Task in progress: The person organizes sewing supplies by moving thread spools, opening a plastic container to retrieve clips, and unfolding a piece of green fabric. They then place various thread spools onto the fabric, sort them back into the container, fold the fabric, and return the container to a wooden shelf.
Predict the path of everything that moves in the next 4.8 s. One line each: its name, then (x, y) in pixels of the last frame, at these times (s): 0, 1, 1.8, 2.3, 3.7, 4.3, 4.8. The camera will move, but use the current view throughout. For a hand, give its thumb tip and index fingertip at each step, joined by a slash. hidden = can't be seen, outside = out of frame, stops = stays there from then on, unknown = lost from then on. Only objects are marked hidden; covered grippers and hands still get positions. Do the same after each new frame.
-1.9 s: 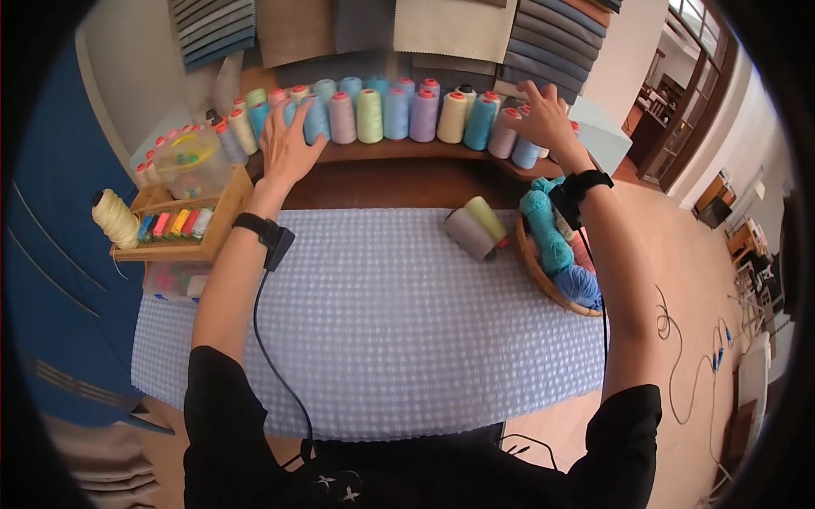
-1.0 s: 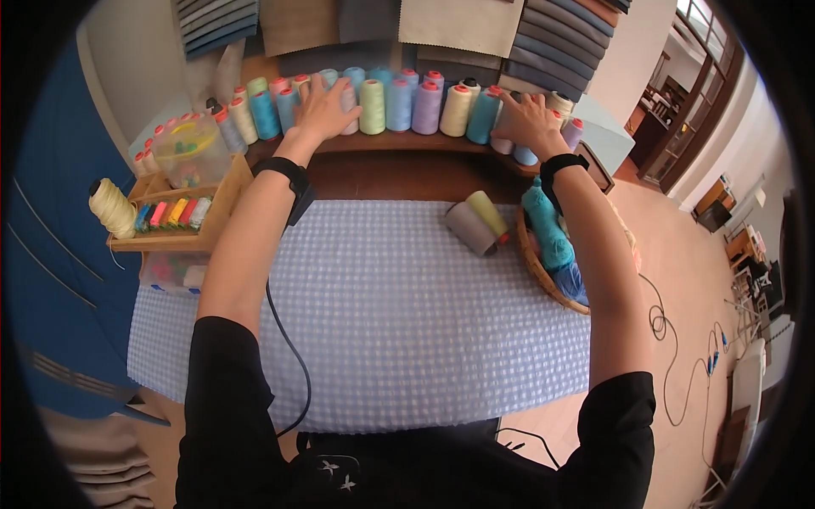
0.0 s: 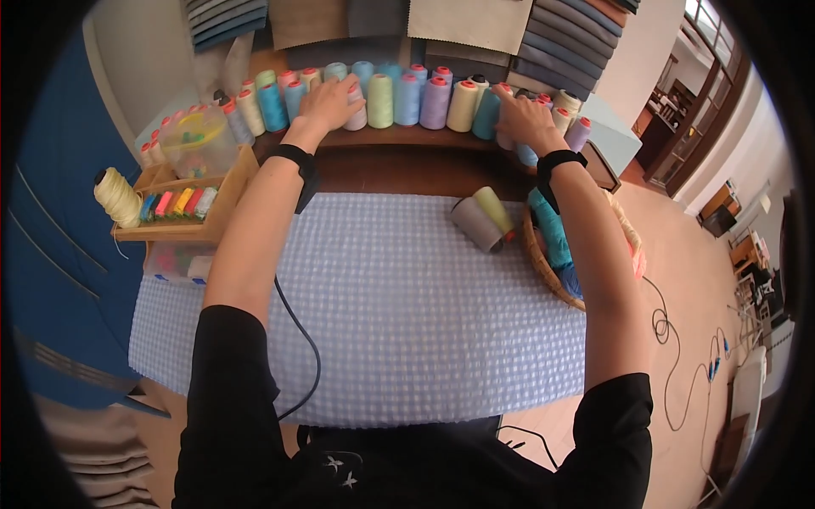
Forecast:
pale pink thread spool: (355, 108) (394, 191) (392, 200) stops
teal thread spool: (488, 113) (435, 173) (425, 183) stops
dusty pink thread spool: (506, 135) (457, 188) (442, 201) stops
periwinkle blue thread spool: (527, 154) (476, 200) (473, 337) (367, 199) (311, 221) stops
light green thread spool: (379, 101) (379, 101) (379, 101) (379, 101) (371, 125) (338, 230) (350, 278)
sky blue thread spool: (406, 99) (406, 99) (406, 99) (406, 99) (392, 104) (333, 166) (331, 178)
lavender thread spool: (434, 103) (434, 103) (434, 103) (434, 103) (469, 155) hidden hidden
cream thread spool: (462, 106) (462, 106) (462, 106) (459, 114) (487, 180) (477, 199) (472, 193)
left hand: (359, 103)/(352, 84) (387, 214)/(392, 197) (462, 338)/(512, 307) (361, 220)/(372, 177) (389, 103)/(384, 83) (327, 164)/(326, 142) (333, 191)/(309, 167)
right hand: (503, 119)/(497, 91) (428, 209)/(424, 193) (478, 124)/(470, 85) (453, 111)/(445, 69) (475, 145)/(491, 128) (450, 169)/(445, 158) (447, 195)/(440, 165)

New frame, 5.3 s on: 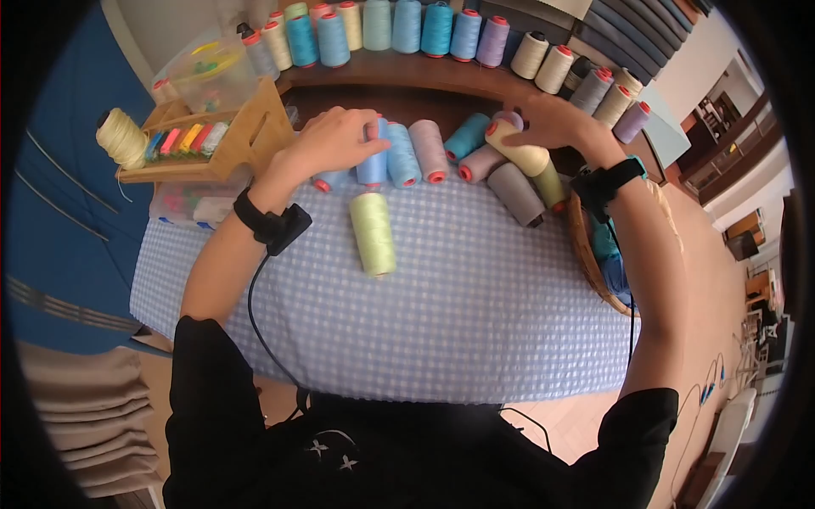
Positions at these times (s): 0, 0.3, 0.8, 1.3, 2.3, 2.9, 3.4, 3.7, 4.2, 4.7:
light green thread spool: (373, 233) (373, 233) (373, 233) (373, 233) (373, 233) (373, 233) (382, 245) (428, 158) (464, 133) (460, 173)
cream thread spool: (518, 148) (524, 156) (525, 164) (529, 165) (531, 169) stops
teal thread spool: (302, 41) (302, 41) (302, 41) (313, 68) (335, 118) (330, 114) stops
light blue thread spool: (332, 39) (332, 39) (334, 32) (335, 44) hidden (296, 185) stops
left hand: (382, 145)/(363, 138) (378, 99)/(366, 91) (346, 48)/(337, 10) (349, 33)/(333, 7) (327, 132)/(330, 118) (318, 148)/(324, 123) (370, 275)/(404, 240) (427, 189)/(431, 149) (469, 171)/(470, 122) (449, 203)/(456, 170)
right hand: (511, 143)/(507, 109) (520, 154)/(520, 120) (522, 156)/(531, 126) (519, 157)/(529, 129) (512, 154)/(523, 137) (513, 135)/(534, 121) (470, 237)/(483, 211) (453, 224)/(466, 218) (500, 184)/(505, 196) (499, 188)/(504, 201)

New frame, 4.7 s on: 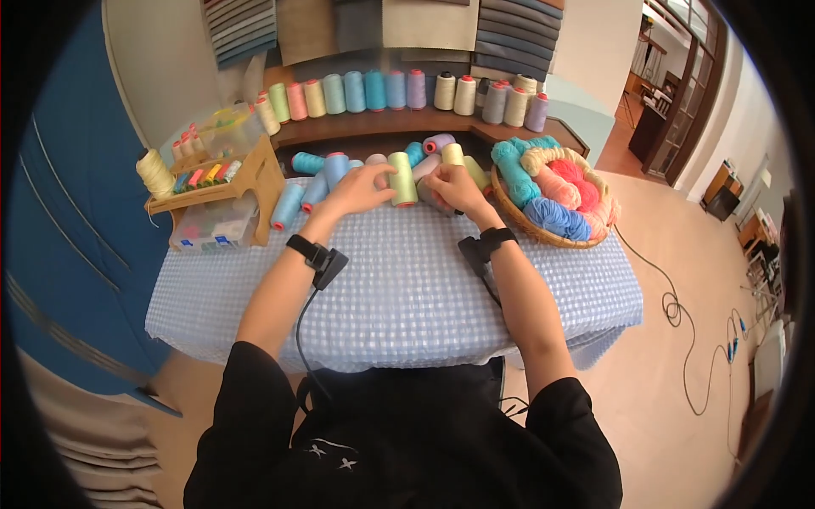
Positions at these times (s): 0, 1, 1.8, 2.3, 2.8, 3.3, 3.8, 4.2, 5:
left hand: (393, 194)/(394, 173) (317, 184)/(324, 179) (311, 187)/(314, 179) (366, 223)/(366, 216) (262, 367)/(276, 346) (336, 329)/(332, 311) (244, 191)/(234, 180) (238, 186)/(233, 181) (300, 187)/(311, 190)

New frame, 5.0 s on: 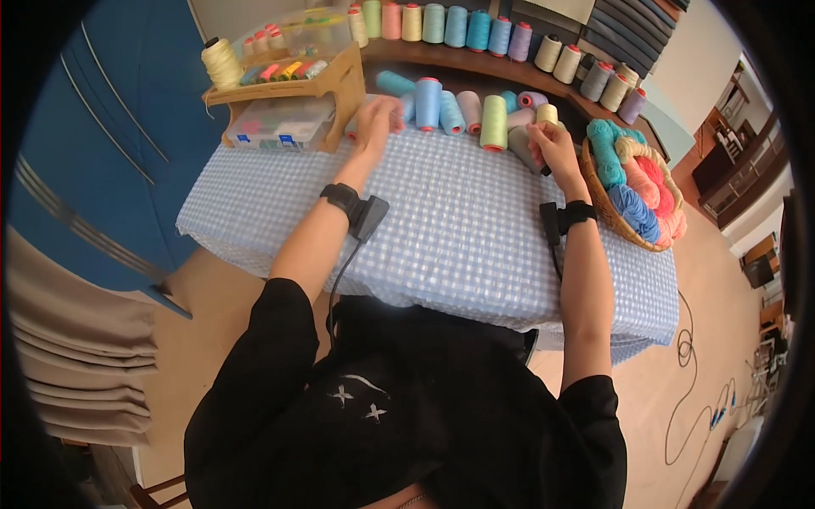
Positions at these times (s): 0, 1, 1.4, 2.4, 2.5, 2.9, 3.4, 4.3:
clear plastic sewing container: (317, 33) (325, 31) (321, 32) (432, 61) (453, 109) (455, 147) (451, 144) (455, 149)
yellow oval tray: (317, 19) (323, 16) (322, 20) (432, 48) (455, 101) (457, 136) (452, 134) (456, 139)
left hand: (390, 101)/(401, 107) (331, 11)/outside (334, 38)/(313, 7) (430, 71)/(411, 37) (450, 118)/(440, 83) (455, 147)/(445, 121) (438, 151)/(447, 119) (444, 145)/(446, 126)
right hand: (528, 125)/(530, 137) (529, 126)/(532, 138) (529, 127)/(531, 137) (527, 126)/(528, 136) (526, 127)/(527, 137) (520, 126)/(524, 138) (491, 149)/(504, 145) (481, 156)/(494, 127)

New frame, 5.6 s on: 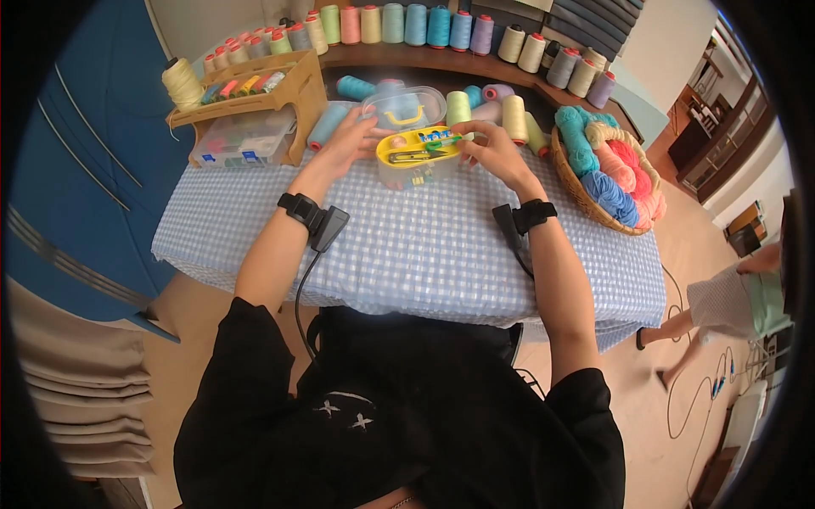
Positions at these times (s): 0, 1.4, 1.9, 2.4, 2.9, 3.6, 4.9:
clear plastic sewing container: (418, 155) (415, 159) (351, 140) (356, 144) (357, 145) (354, 141) (353, 138)
yellow oval tray: (420, 146) (427, 145) (444, 154) (440, 144) (440, 159) (460, 133) (493, 150)
green thread snips: (418, 155) (433, 155) (451, 164) (447, 153) (443, 171) stops
blue strip of small sewing notions: (436, 135) (448, 134) (461, 139) (457, 137) (464, 179) stops
small round pink sewing notion: (399, 143) (409, 139) (425, 155) (421, 146) (421, 189) stops
bunch of small colorful clips: (418, 179) hidden (355, 170) (356, 172) (355, 172) (357, 171) hidden
left hand: (376, 115)/(377, 112) (381, 112)/(381, 107) (321, 102)/(320, 101) (324, 112)/(320, 92) (356, 112)/(360, 109) (372, 137)/(368, 143) (389, 152)/(367, 164)
right hand: (459, 146)/(453, 131) (467, 138)/(467, 129) (478, 135)/(476, 129) (475, 142)/(469, 128) (456, 161)/(452, 153) (494, 122)/(488, 119) (521, 127)/(520, 124)

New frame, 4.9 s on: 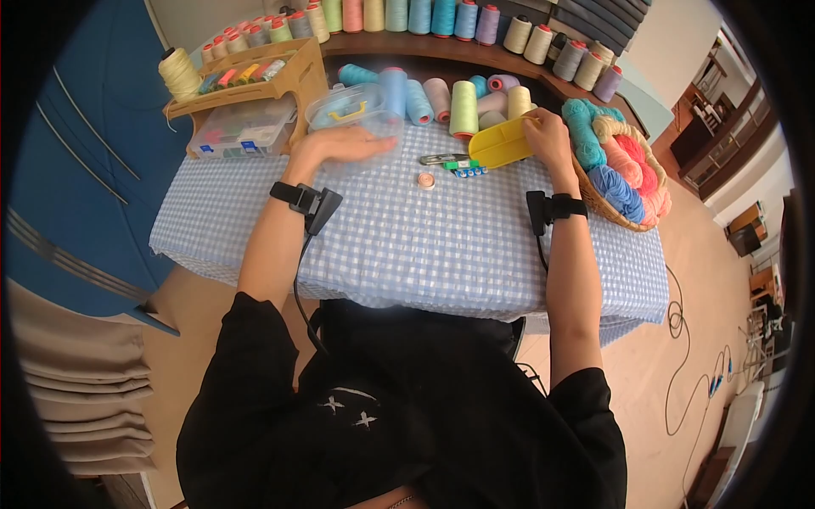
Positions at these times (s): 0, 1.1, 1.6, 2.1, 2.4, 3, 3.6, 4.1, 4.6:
yellow oval tray: (503, 141) (515, 133) (523, 167) stops
bunch of small colorful clips: hidden (407, 169) (403, 144) (406, 148) (412, 155) (399, 142) (399, 145) (390, 159) hidden
left hand: (393, 141)/(369, 154) (434, 159)/(414, 171) (411, 120)/(414, 135) (405, 118)/(421, 123) (418, 124)/(429, 132) (411, 117)/(416, 123) (409, 115)/(410, 128) (421, 139)/(383, 161) (391, 107)/(395, 126)
right hand: (528, 119)/(527, 116) (537, 112)/(535, 105) (520, 105)/(522, 92) (407, 162)/(406, 141) (416, 147)/(415, 137) (448, 123)/(443, 126) (450, 126)/(446, 131) stops

